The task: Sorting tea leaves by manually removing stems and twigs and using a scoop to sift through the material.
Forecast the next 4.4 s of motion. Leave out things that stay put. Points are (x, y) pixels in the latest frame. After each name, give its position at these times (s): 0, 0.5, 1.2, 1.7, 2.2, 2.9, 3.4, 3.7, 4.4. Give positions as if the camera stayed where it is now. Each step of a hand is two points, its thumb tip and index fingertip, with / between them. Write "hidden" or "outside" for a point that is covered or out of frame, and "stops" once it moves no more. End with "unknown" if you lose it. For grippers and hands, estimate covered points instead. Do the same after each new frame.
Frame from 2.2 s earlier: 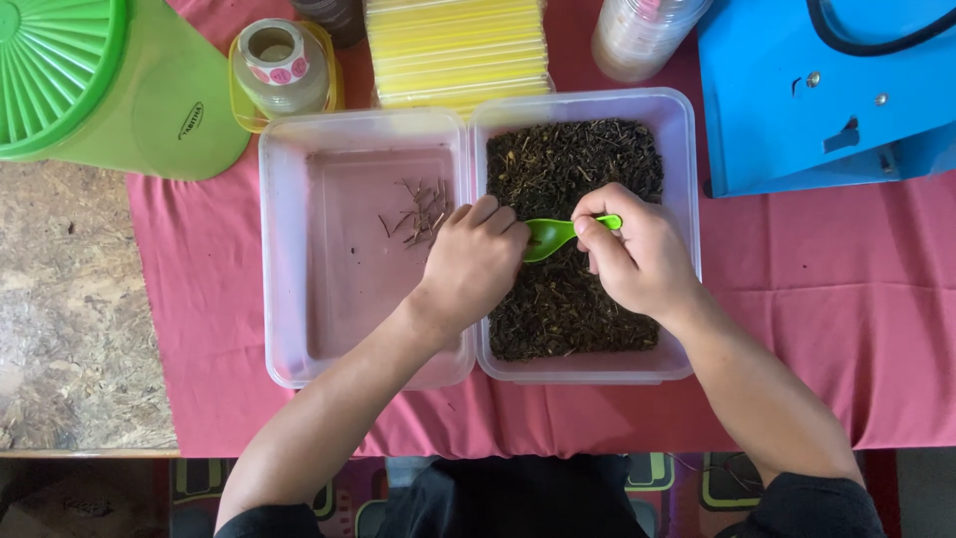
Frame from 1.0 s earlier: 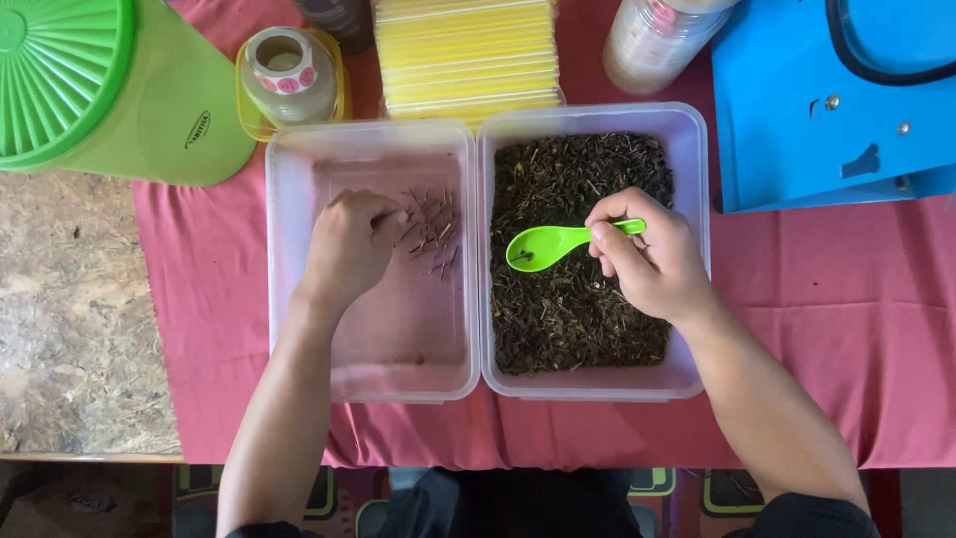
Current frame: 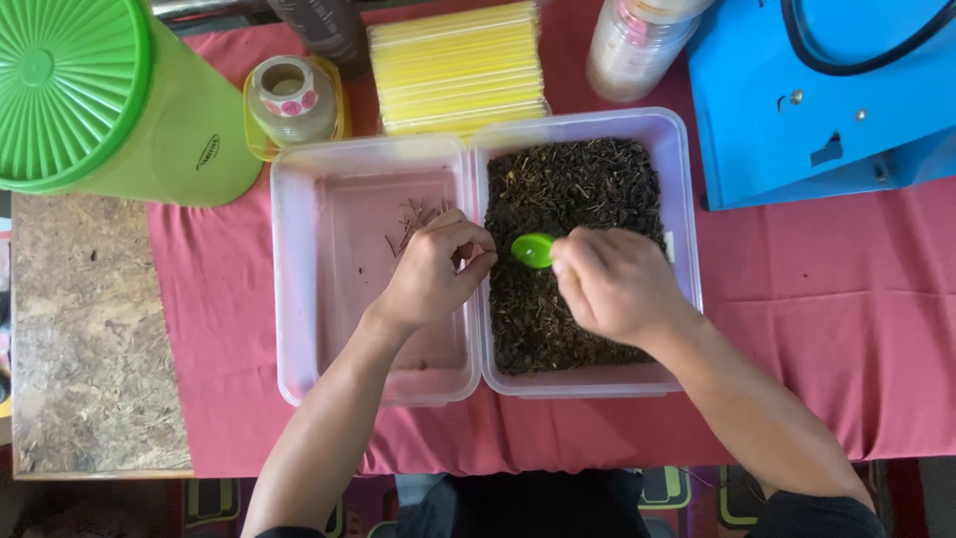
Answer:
green plastic scoop: (547, 251) (563, 232) (567, 216) (584, 197) (574, 218) (601, 227) (615, 201) (569, 229) (584, 206)
left hand: (492, 257)/(493, 248) (495, 255)/(494, 247) (510, 273)/(518, 269) (514, 276)/(516, 274) (516, 263)/(520, 265) (515, 261)/(520, 254) (511, 260)/(522, 256) (507, 260)/(514, 234) (507, 261)/(509, 235)
right hand: (567, 259)/(557, 267) (584, 237)/(572, 237) (584, 215)/(578, 214) (596, 207)/(588, 205) (585, 222)/(580, 226) (624, 233)/(611, 244) (635, 210)/(631, 214) (586, 227)/(578, 245) (604, 211)/(588, 206)

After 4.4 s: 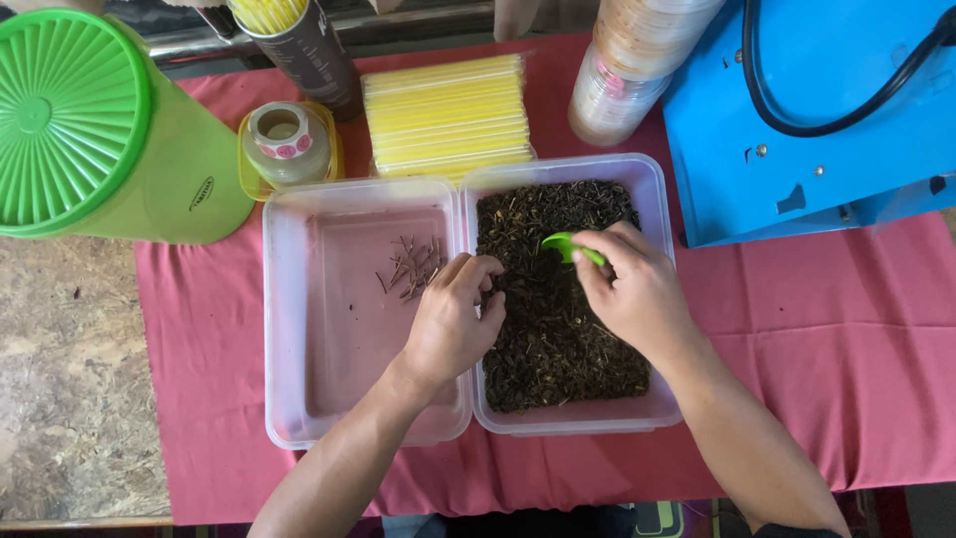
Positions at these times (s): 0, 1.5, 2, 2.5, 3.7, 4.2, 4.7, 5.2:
green plastic scoop: (571, 247) (531, 273) (544, 256) (568, 273) (541, 275) (522, 290) (541, 320) (551, 311)
left hand: (497, 298)/(498, 273) (484, 283)/(477, 286) (487, 285)/(479, 288) (491, 288)/(485, 292) (473, 269)/(481, 260) (471, 269)/(481, 258) (473, 272)/(483, 262) (486, 278)/(486, 267)
right hand: (590, 251)/(575, 247) (552, 290)/(528, 287) (571, 269)/(544, 264) (588, 256)/(573, 272) (564, 288)/(547, 294) (541, 301)/(536, 311) (557, 316)/(559, 333) (578, 323)/(572, 338)

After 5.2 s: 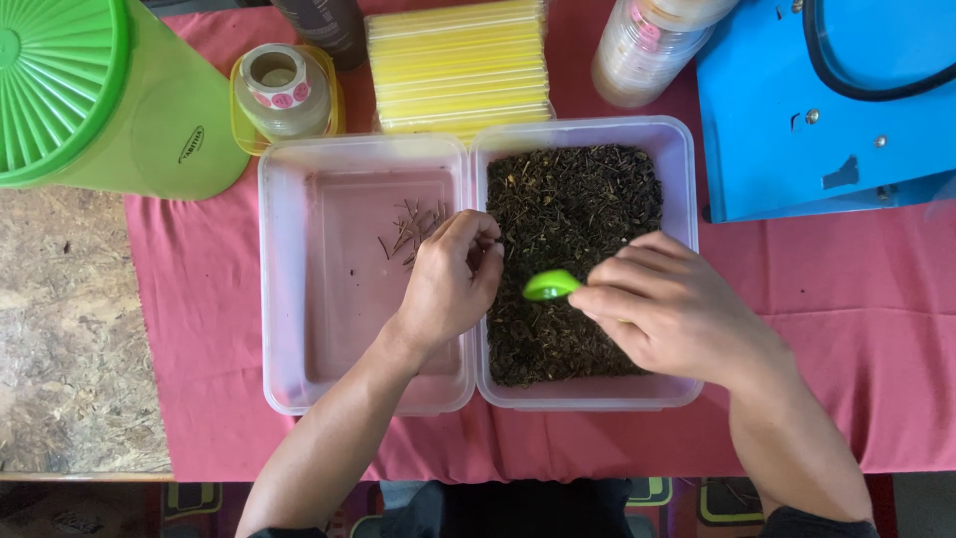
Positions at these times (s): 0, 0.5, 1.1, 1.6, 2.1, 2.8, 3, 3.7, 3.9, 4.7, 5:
green plastic scoop: (565, 285) (585, 245) (609, 251) (588, 309) (626, 226) (619, 219) (611, 234) (617, 215) (608, 205) (628, 208) (632, 208)
left hand: (495, 247)/(496, 235) (495, 250)/(497, 245) (495, 248)/(495, 249) (494, 246)/(495, 249) (496, 243)/(499, 244) (504, 249)/(506, 250) stops
right hand: (593, 299)/(586, 315) (608, 263)/(597, 266) (636, 274)/(615, 264) (606, 317)/(585, 309) (646, 229)/(632, 228) (645, 214)/(632, 225) (634, 222)/(623, 231) (635, 207)/(628, 214) (630, 206)/(616, 206) (648, 208)/(639, 212) (654, 206)/(641, 211)

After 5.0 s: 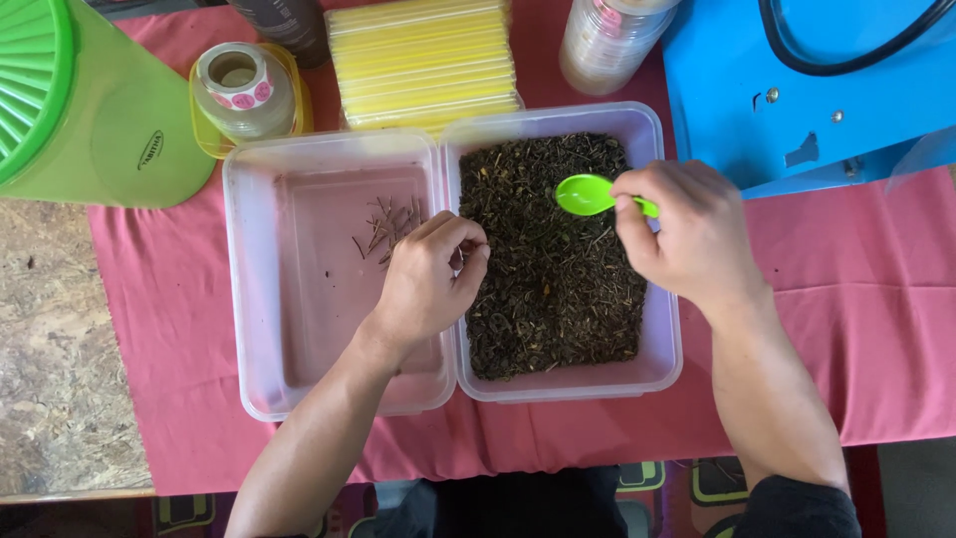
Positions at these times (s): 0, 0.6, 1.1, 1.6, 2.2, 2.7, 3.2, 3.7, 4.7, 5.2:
green plastic scoop: (603, 196) (608, 213) (594, 216) (559, 253) (560, 251) (586, 262) (549, 269) (570, 250) (564, 238) (558, 245)
left hand: (481, 246)/(481, 247) (482, 247)/(482, 248) (483, 248)/(485, 247) (486, 249)/(486, 246) (486, 250)/(486, 247) (485, 250)/(487, 247) (487, 251)/(488, 248) (487, 251)/(491, 252) (501, 273)/(510, 256) (506, 274)/(509, 269)
right hand: (626, 192)/(613, 198) (630, 202)/(622, 219) (619, 215)/(603, 225) (578, 251)/(572, 267) (577, 252)/(569, 260) (602, 249)/(602, 272) (561, 255)/(569, 277) (585, 224)/(583, 241) (589, 218)/(574, 223) (581, 227)/(567, 232)

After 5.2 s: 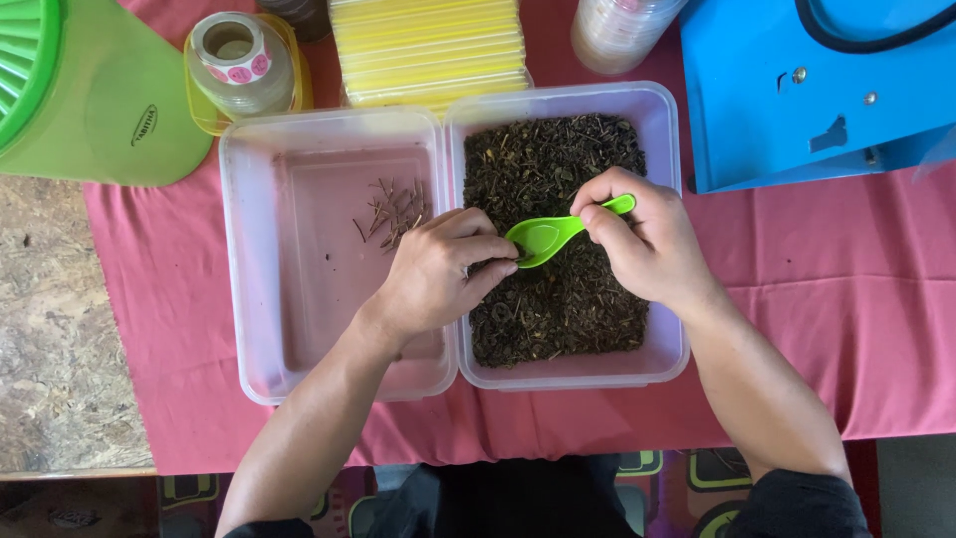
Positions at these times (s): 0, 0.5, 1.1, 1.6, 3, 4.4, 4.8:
green plastic scoop: (565, 230) (618, 215) (606, 212) (581, 220) (564, 246) (578, 227) (576, 226)
left hand: (510, 259)/(514, 254) (489, 239)/(488, 253) (494, 243)/(495, 250) (493, 242)/(496, 250) (500, 244)/(498, 246) (505, 247)/(509, 245) (507, 249)/(508, 244)
right hand: (589, 212)/(575, 216) (647, 202)/(634, 217) (631, 201)/(621, 214) (604, 201)/(592, 217) (577, 248)/(583, 268) (607, 205)/(596, 206) (603, 205)/(592, 205)

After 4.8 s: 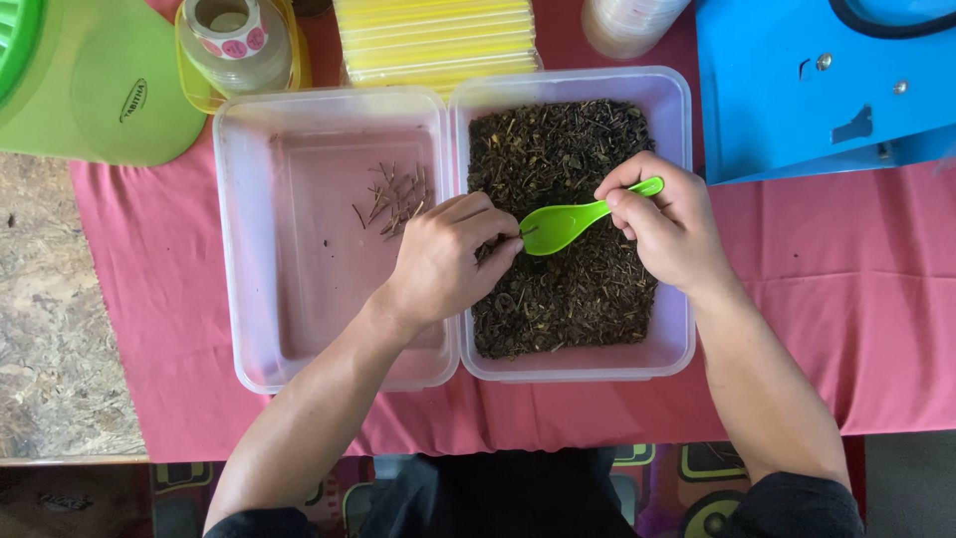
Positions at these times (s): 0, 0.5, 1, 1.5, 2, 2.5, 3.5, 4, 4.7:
green plastic scoop: (584, 217) (583, 219) (576, 227) (574, 222) (578, 203) (581, 208) (553, 194) (576, 159) (544, 196)
small dark tea twig: (529, 230) (540, 238) (538, 249) (524, 232) (509, 213) (342, 187) (323, 214) stops
left hand: (514, 239)/(515, 234) (514, 254)/(523, 244) (529, 252)/(530, 239) (525, 264)/(524, 253) (504, 215)/(505, 205) (342, 199)/(336, 183) (458, 216)/(457, 207) (465, 199)/(471, 195) (463, 201)/(468, 195)
right hand: (613, 195)/(601, 195) (611, 196)/(599, 199) (599, 207)/(588, 208) (598, 204)/(584, 204) (612, 182)/(603, 189) (607, 188)/(596, 188) (581, 186)/(566, 183) (591, 148)/(582, 139) (561, 198)/(547, 194)

